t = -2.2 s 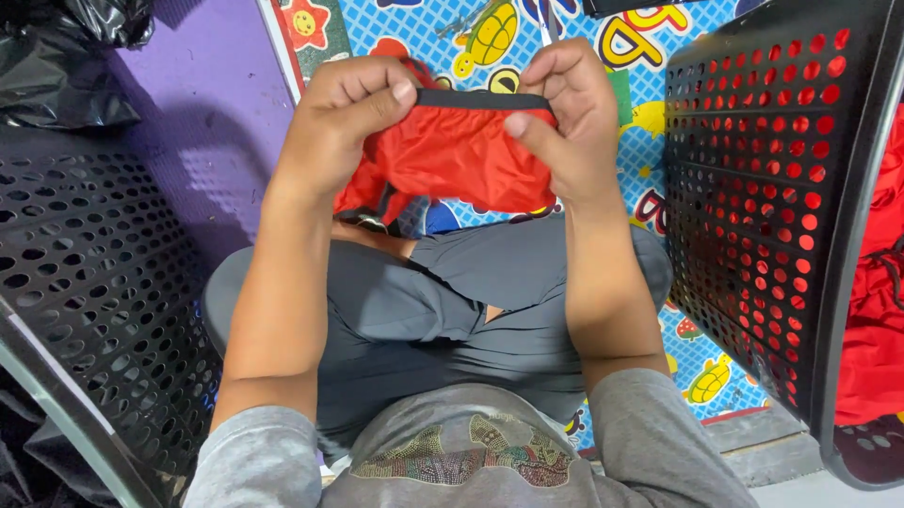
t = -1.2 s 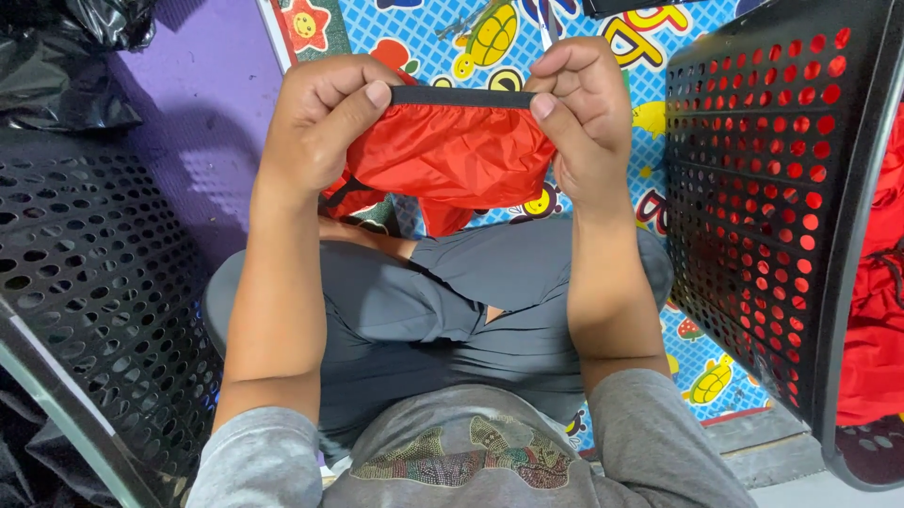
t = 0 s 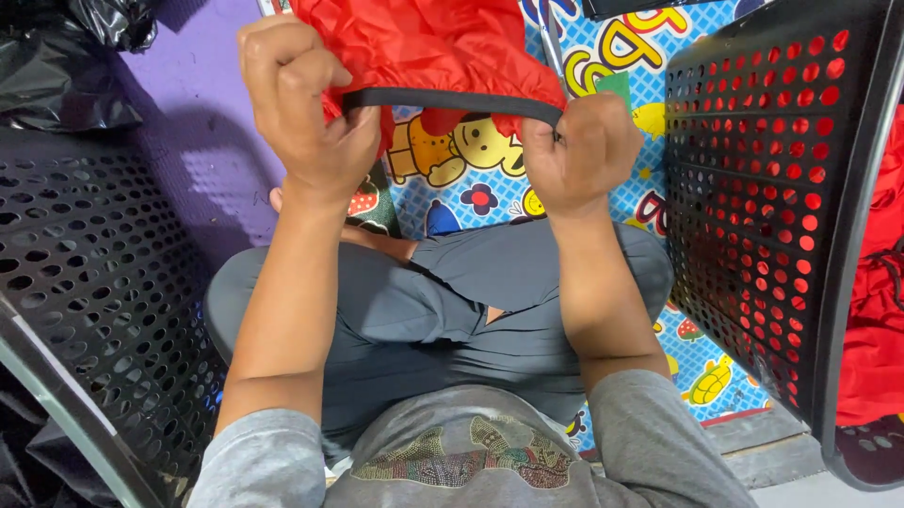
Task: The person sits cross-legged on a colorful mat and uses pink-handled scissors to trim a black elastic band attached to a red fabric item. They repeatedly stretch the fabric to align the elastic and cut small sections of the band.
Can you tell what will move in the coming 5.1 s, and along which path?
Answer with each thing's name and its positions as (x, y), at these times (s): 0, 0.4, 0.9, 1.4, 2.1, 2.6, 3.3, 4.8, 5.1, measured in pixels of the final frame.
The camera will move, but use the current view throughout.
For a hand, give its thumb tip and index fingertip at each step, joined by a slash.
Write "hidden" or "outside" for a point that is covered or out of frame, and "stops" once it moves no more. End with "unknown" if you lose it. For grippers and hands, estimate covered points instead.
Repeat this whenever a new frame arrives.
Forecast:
left hand: (366, 74)/(344, 79) (352, 61)/(324, 101) (361, 44)/(332, 100) (369, 59)/(343, 79) (475, 136)/(491, 134) (429, 109)/(445, 100) (432, 110)/(446, 108) (356, 78)/(346, 69) (357, 80)/(340, 60)
right hand: (548, 96)/(560, 116) (566, 89)/(574, 115) (556, 96)/(564, 117) (487, 111)/(525, 113) (510, 103)/(517, 97) (477, 113)/(462, 90) (469, 117)/(461, 109) (511, 104)/(515, 128) (520, 101)/(522, 119)

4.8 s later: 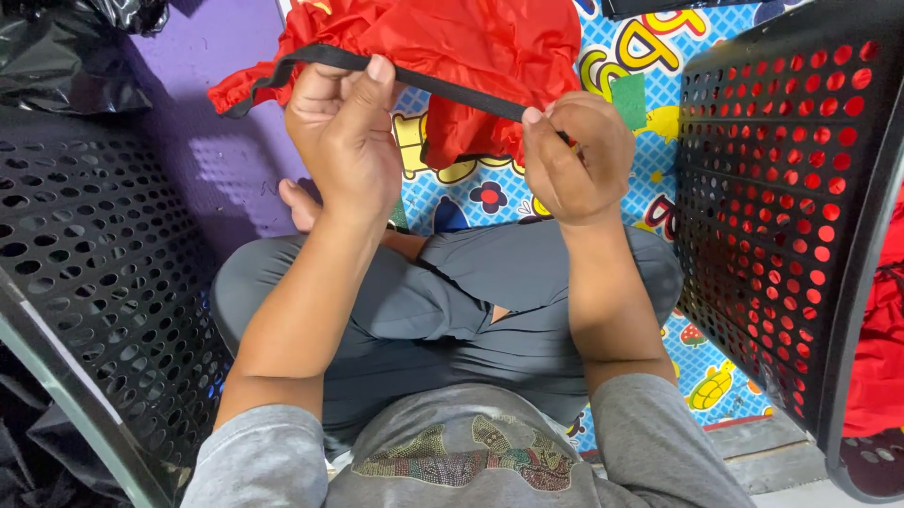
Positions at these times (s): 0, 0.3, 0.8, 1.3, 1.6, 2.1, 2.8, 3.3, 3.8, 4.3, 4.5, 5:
red fabric item with black elastic band: (459, 49) (451, 47) (439, 43) (455, 48) (458, 54) (497, 59) (478, 57) (482, 66) (492, 80) (476, 73) (478, 73) (482, 81)
left hand: (373, 72)/(363, 62) (374, 74)/(358, 53) (334, 77)/(394, 81) (416, 90)/(468, 90) (430, 99)/(475, 101) (475, 123)/(473, 72) (457, 114)/(466, 112) (462, 129)/(463, 118) (463, 119)/(458, 116) (464, 136)/(462, 113) (466, 142)/(454, 88) (465, 137)/(447, 80)
right hand: (529, 102)/(532, 127) (537, 100)/(540, 118) (533, 94)/(543, 96) (505, 92)/(511, 86) (504, 91)/(509, 83) (519, 109)/(518, 111) (475, 127)/(484, 104) (478, 121)/(477, 113) (580, 72)/(574, 74) (497, 114)/(502, 89) (480, 126)/(482, 113) (544, 83)/(534, 95)

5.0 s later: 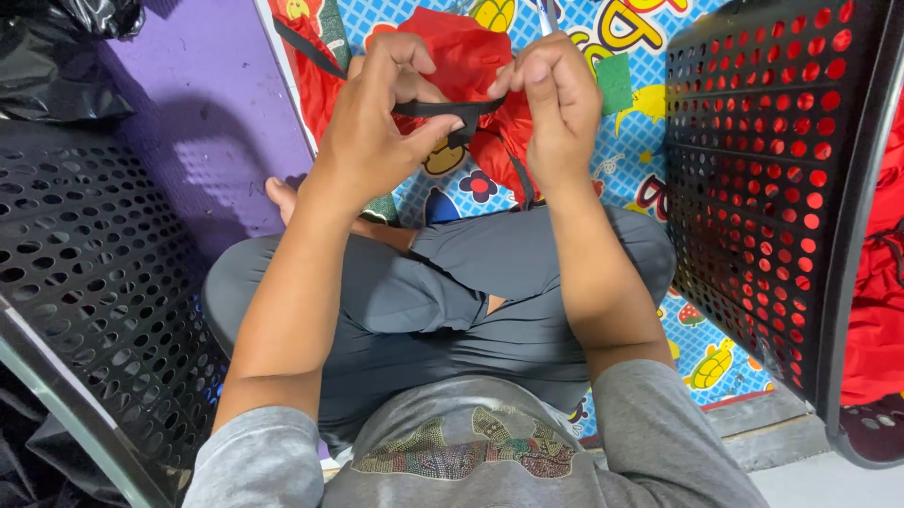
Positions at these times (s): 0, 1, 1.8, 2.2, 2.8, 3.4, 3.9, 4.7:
red fabric item with black elastic band: (459, 68) (456, 61) (461, 70) (462, 71) (450, 102) (444, 102) (432, 95) (409, 98)
pink-handled scissors: (547, 20) (547, 20) (547, 20) (547, 20) (547, 20) (561, 99) (546, 130) (435, 166)
left hand: (447, 127)/(423, 68) (448, 121)/(451, 103) (444, 119)/(435, 65) (442, 118)/(429, 70) (407, 82)/(375, 33) (396, 75)/(368, 25) (382, 68)/(349, 7) (370, 77)/(337, 5)
right hand: (522, 67)/(513, 79) (505, 67)/(497, 67) (510, 68)/(500, 72) (537, 46)/(534, 47) (571, 120)/(594, 102) (556, 119)/(577, 111) (574, 125)/(588, 107) (525, 191)/(532, 143)

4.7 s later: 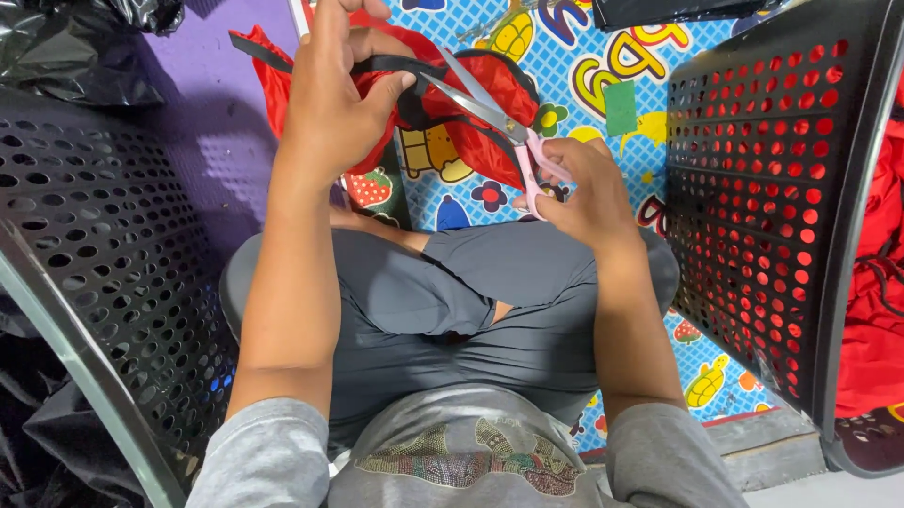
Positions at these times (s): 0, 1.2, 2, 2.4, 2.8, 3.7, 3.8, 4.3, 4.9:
left hand: (398, 81)/(378, 10) (402, 86)/(377, 9) (400, 90)/(381, 5) (404, 99)/(387, 18) stops
right hand: (534, 201)/(544, 155) (542, 178)/(546, 150) (530, 187)/(538, 145) (529, 183)/(536, 147) (536, 175)/(537, 150) (540, 185)/(543, 152) (541, 184)/(543, 152) (546, 181)/(544, 152) (540, 195)/(541, 157)

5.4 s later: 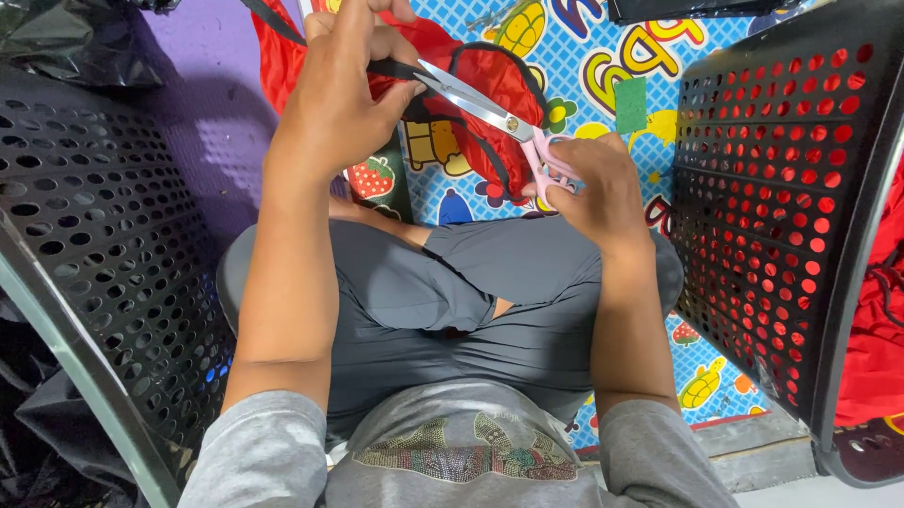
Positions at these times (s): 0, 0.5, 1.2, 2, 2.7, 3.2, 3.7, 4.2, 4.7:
red fabric item with black elastic band: (441, 103) (443, 83) (435, 33) (437, 21) (431, 19) (445, 24) (461, 73) (488, 53) (524, 55)
pink-handled scissors: (517, 127) (537, 117) (524, 126) (520, 121) (531, 122) (564, 100) (596, 92) (600, 44) (642, 58)
left hand: (405, 90)/(406, 13) (409, 83)/(402, 41) (391, 47)/(383, 60) (400, 44)/(394, 69) (398, 40)/(392, 69) (398, 45)/(393, 72) (438, 64)/(427, 46) (476, 102)/(472, 114) (516, 125)/(501, 139)
right hand: (549, 188)/(553, 152) (558, 183)/(562, 149) (537, 193)/(554, 152) (544, 181)/(552, 153) (539, 189)/(558, 153) (555, 172)/(580, 140) (540, 153)/(586, 125) (534, 104)/(564, 80) (585, 76)/(616, 34)

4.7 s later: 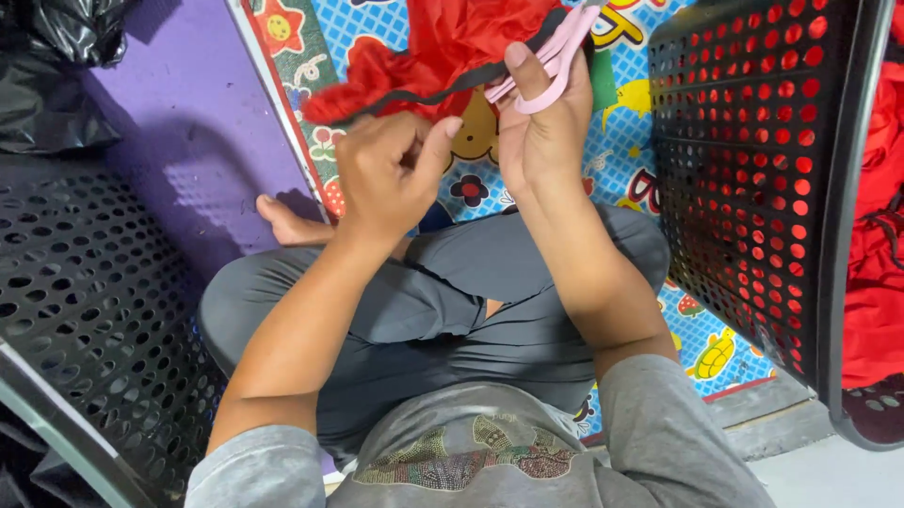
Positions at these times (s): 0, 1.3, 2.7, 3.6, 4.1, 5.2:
red fabric item with black elastic band: (452, 49) (257, 16) (244, 9) (246, 9) (269, 11) (280, 7)
pink-handled scissors: (568, 35) (429, 93) (427, 92) (445, 87) stops
left hand: (452, 121)/(439, 138) (238, 51)/(259, 33) (238, 53)/(255, 24) (186, 47)/(204, 37) (194, 43)/(212, 24) (195, 34)/(208, 15)
right hand: (514, 62)/(540, 15) (455, 156)/(458, 118) (448, 150)/(456, 122) (452, 137)/(480, 116) (466, 126)/(487, 108) (466, 122)/(482, 110)

